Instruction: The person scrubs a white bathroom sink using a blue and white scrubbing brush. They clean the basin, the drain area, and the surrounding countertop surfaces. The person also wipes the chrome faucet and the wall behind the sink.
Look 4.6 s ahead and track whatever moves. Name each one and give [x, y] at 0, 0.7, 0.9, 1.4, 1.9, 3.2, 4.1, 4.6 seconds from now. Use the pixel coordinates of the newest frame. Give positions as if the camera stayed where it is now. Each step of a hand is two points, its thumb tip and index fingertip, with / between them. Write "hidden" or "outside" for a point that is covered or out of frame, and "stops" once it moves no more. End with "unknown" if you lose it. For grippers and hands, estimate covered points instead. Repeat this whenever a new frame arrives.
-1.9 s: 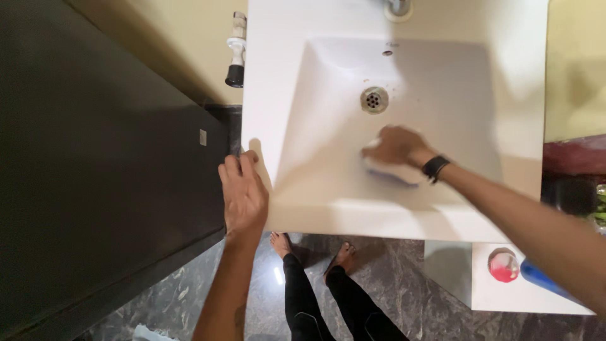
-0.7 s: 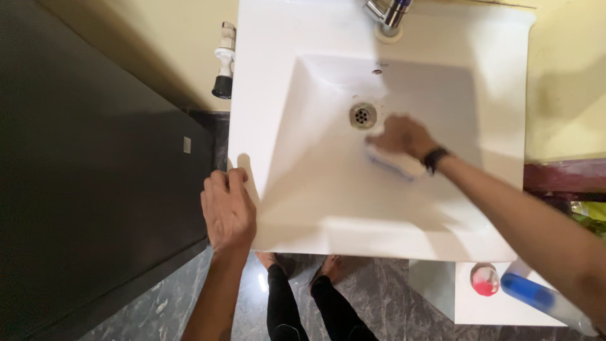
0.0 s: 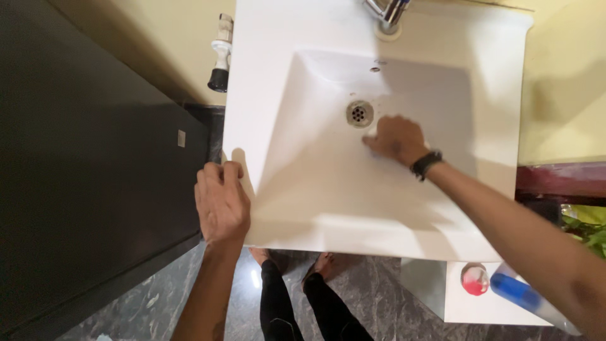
blue and white scrubbing brush: [390, 147] [383, 122] [362, 109] [364, 107] [353, 170] [299, 150] [295, 174] [316, 126]
right hand: [362, 141]/[381, 141] [361, 105]/[378, 107] [342, 103]/[352, 101] [344, 99]/[360, 100] [324, 168]/[346, 170] [286, 146]/[298, 143] [279, 181]/[300, 181] [299, 136]/[321, 136]

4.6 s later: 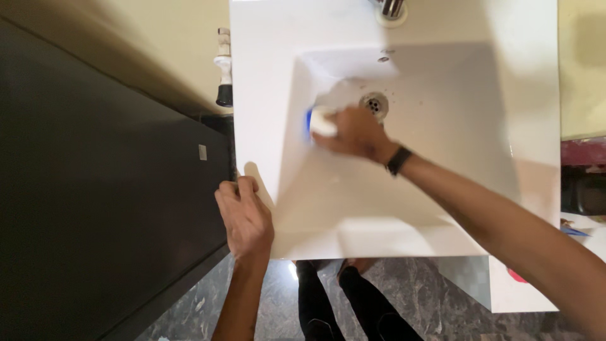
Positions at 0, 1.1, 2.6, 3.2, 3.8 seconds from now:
blue and white scrubbing brush: [331, 127] [348, 182] [436, 192] [429, 186] [326, 194]
left hand: [245, 187]/[253, 183] [249, 184]/[254, 177] [251, 183]/[255, 177] [248, 182]/[252, 176] [254, 179]/[257, 172]
right hand: [315, 139]/[337, 137] [316, 179]/[334, 172] [397, 181]/[428, 173] [395, 180]/[413, 164] [307, 190]/[319, 179]

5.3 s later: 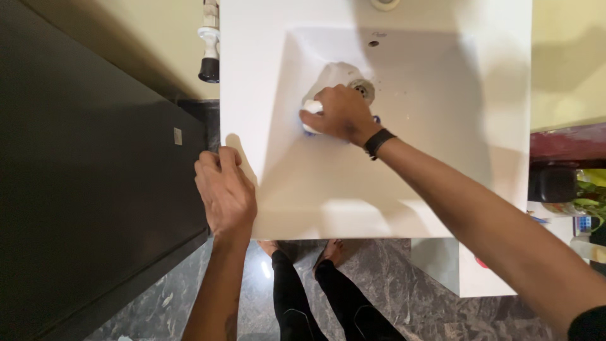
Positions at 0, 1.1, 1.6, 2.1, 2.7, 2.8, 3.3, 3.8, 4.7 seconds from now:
blue and white scrubbing brush: [327, 119] [384, 146] [335, 84] [376, 79] [365, 59] [405, 45] [337, 55] [396, 64] [385, 75]
right hand: [309, 115]/[332, 118] [366, 147]/[373, 137] [317, 94]/[334, 89] [353, 93]/[374, 91] [345, 89]/[350, 77] [376, 80]/[386, 77] [315, 83]/[323, 72] [374, 96]/[376, 91] [368, 102]/[372, 100]

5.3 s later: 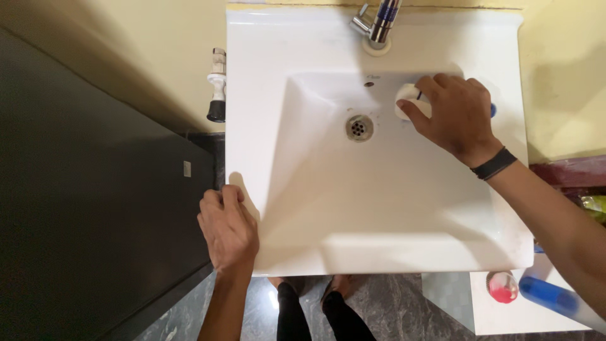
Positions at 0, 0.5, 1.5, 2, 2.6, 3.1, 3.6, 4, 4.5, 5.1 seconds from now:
blue and white scrubbing brush: [431, 103] [396, 116] [349, 150] [420, 200] [334, 242] [361, 259] [430, 250] [364, 261] [458, 254] [521, 228]
left hand: [236, 200]/[242, 195] [234, 200]/[240, 194] [237, 201]/[239, 194] [234, 200]/[238, 194] [235, 199]/[239, 194] [234, 196]/[239, 190] [235, 197]/[235, 186] [234, 199]/[235, 187] [233, 203]/[234, 191] [216, 210]/[199, 209]
right hand: [404, 103]/[420, 94] [384, 97]/[396, 99] [336, 136]/[344, 131] [387, 177]/[391, 173] [305, 250]/[328, 249] [343, 275]/[355, 268] [413, 247]/[419, 236] [351, 268]/[362, 260] [452, 249]/[460, 244] [543, 208]/[542, 202]

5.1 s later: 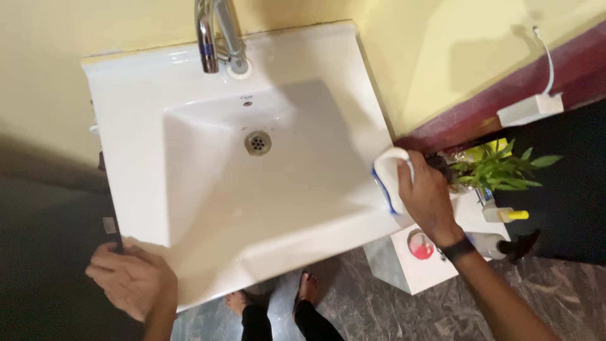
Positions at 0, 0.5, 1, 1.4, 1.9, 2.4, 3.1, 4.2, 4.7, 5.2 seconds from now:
blue and white scrubbing brush: [393, 180] [328, 60] [293, 49] [387, 180] [317, 51] [367, 123] [340, 65] [344, 111] [381, 157] [339, 76]
left hand: [133, 246]/[114, 250] [129, 248]/[129, 249] [114, 254]/[114, 254] [110, 248]/[113, 252] [120, 249]/[122, 249] [144, 235]/[114, 217] [177, 199]/[136, 172] [167, 203]/[142, 180] stops
right hand: [399, 159]/[402, 155] [328, 20]/[333, 32] [289, 12]/[300, 5] [396, 160]/[402, 160] [319, 15]/[329, 23] [372, 96]/[379, 97] [340, 23]/[348, 36] [343, 80]/[351, 76] [385, 130]/[389, 128] [335, 38]/[349, 54]

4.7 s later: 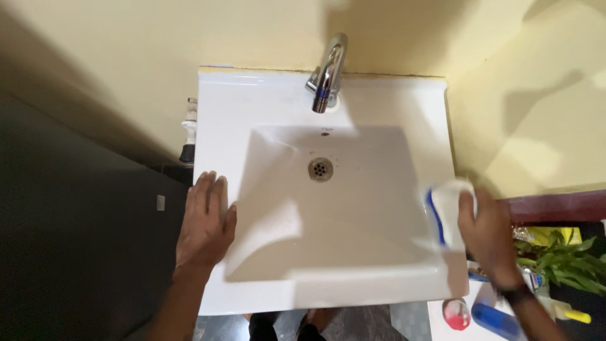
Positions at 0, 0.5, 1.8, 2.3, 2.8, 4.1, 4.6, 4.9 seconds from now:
blue and white scrubbing brush: [450, 214] [425, 123] outside [300, 73] [322, 9] [334, 67] [325, 67] [320, 48]
left hand: [234, 205]/[219, 178] [232, 205]/[216, 178] [225, 207]/[210, 181] [222, 207]/[207, 181] stops
right hand: [463, 189]/[465, 187] [433, 87]/[439, 103] outside/[345, 1] [288, 75]/[317, 77] outside/[341, 25] [360, 50]/[350, 72] [333, 57]/[336, 82] [327, 48]/[329, 64]

